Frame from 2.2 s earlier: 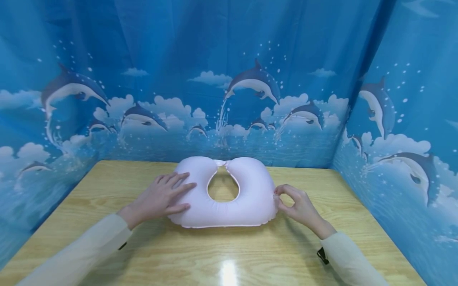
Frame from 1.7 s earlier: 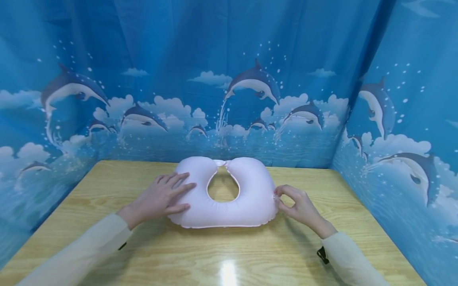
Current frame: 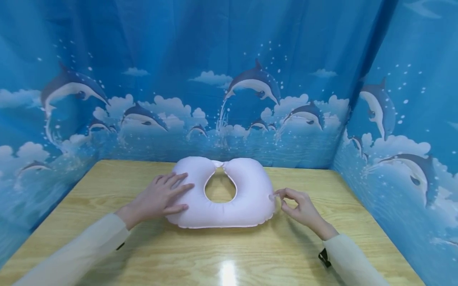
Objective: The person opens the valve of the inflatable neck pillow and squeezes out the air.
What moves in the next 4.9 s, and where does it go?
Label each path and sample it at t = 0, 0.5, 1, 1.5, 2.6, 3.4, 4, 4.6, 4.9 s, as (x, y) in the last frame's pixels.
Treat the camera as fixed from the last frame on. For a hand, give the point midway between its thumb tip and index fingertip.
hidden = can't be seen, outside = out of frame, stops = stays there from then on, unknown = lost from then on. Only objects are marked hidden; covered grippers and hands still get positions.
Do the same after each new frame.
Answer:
left hand: (190, 197) (190, 198) (191, 198) (192, 200) (197, 197) (234, 206) (254, 206) (252, 208) (251, 209)
right hand: (281, 202) (273, 198) (267, 199) (264, 199) (262, 203) (260, 205) stops

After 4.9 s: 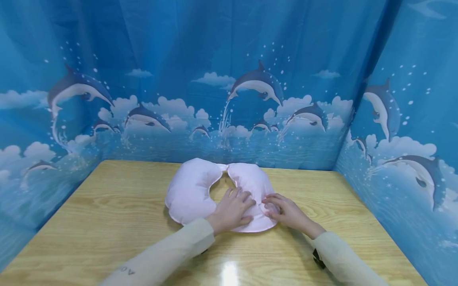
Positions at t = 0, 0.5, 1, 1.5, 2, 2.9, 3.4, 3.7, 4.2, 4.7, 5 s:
left hand: (253, 210) (253, 212) (252, 214) (251, 215) (251, 216) (249, 216) (241, 205) (225, 189) (211, 182) (209, 186) (209, 188)

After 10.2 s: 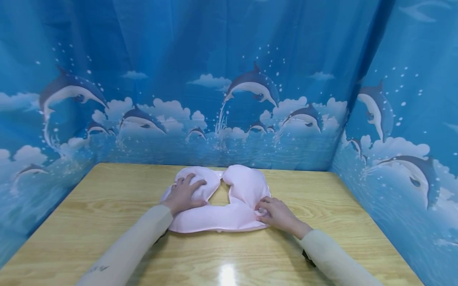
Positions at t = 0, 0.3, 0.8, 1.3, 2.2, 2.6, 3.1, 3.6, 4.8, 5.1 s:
left hand: (207, 193) (206, 195) (206, 197) (205, 194) (205, 195) (205, 196) (201, 204) (199, 213) (203, 204) (203, 201)

